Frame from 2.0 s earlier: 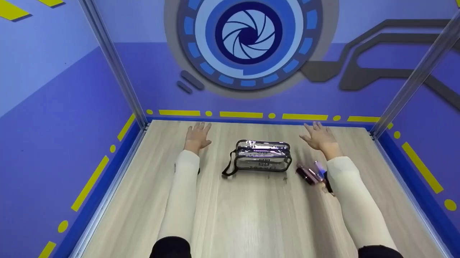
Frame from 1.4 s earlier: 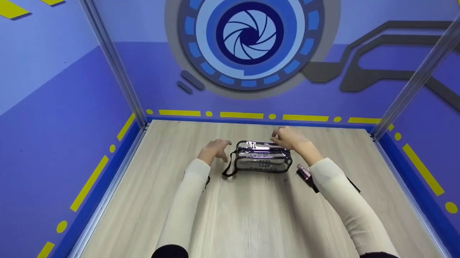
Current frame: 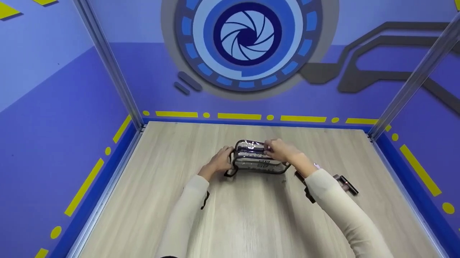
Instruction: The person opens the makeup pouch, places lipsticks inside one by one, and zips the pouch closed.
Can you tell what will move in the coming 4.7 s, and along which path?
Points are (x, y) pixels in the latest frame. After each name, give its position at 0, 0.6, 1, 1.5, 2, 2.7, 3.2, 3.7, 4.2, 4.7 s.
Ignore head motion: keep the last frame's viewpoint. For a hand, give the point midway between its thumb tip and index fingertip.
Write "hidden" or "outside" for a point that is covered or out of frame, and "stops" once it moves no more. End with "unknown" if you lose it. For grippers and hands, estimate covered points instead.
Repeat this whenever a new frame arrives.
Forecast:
clear makeup pouch with black trim: (261, 157) (267, 156) (269, 152) (269, 153) (269, 153) (268, 152) (267, 152) stops
left hand: (237, 161) (246, 154) (250, 154) (249, 155) (250, 155) (248, 157) (245, 158) (242, 160) stops
right hand: (267, 154) (253, 145) (250, 153) (251, 152) (251, 150) (252, 144) (249, 144) (250, 145) (254, 143) (257, 143)

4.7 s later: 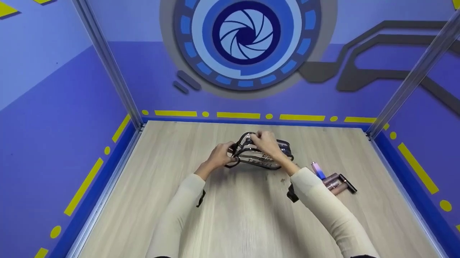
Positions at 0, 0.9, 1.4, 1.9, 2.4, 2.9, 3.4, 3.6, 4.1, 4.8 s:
left hand: (240, 157) (235, 159) (237, 159) (238, 158) (236, 158) (236, 157) (237, 156) (236, 149) (250, 142) (251, 142)
right hand: (257, 142) (241, 153) (244, 150) (253, 149) (279, 147) (287, 149) stops

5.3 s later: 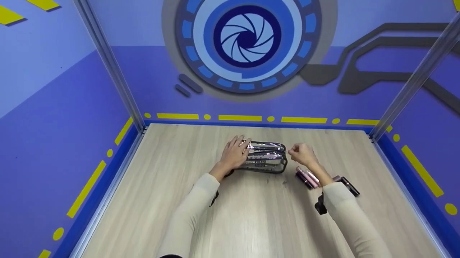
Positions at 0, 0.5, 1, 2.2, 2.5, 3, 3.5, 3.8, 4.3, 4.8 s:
slim black lipstick: (350, 186) (350, 186) (350, 186) (351, 183) (350, 182) (347, 175) (305, 143) (277, 145) (269, 155) (268, 157)
right hand: (293, 156) (291, 163) (289, 167) (349, 185) (349, 183) (345, 175) (305, 143) (278, 146) (269, 160) (268, 160)

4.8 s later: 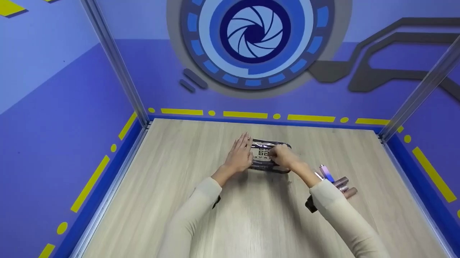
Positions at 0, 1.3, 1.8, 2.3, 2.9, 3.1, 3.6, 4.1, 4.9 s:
black lipstick with gold band: (309, 181) (309, 181) (306, 179) (304, 162) (279, 149) (275, 155) (273, 160) hidden hidden
right hand: (274, 160) (314, 185) (311, 181) (307, 165) (285, 152) (282, 158) (279, 158) (312, 161) (313, 179)

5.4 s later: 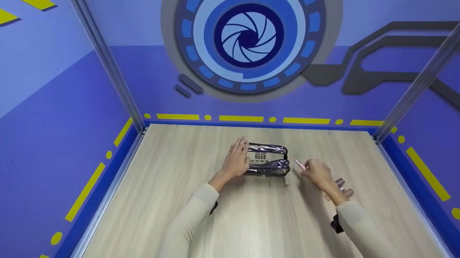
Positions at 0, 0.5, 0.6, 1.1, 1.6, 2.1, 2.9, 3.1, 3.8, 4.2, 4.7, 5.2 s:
pink lip gloss tube: (303, 168) (289, 151) (284, 151) (269, 161) (276, 172) stops
slim silver-white lipstick: (317, 180) (317, 180) (317, 180) (317, 180) (317, 180) (317, 180) (317, 179) (317, 179) (303, 156) (280, 155) (269, 163) hidden
right hand: (304, 172) (292, 154) (289, 154) (275, 162) (288, 155) (315, 174) (314, 176) (315, 177) (301, 155) (278, 156) (268, 164) (292, 151)

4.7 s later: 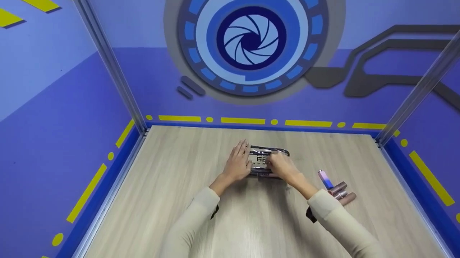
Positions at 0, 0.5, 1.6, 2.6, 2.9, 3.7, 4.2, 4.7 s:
pink and blue gradient lipstick: (326, 179) hidden (325, 178) (287, 151) (277, 156) (263, 166) stops
right hand: (270, 167) (294, 154) (323, 175) (290, 152) (278, 159) (275, 159) (315, 165) (339, 185)

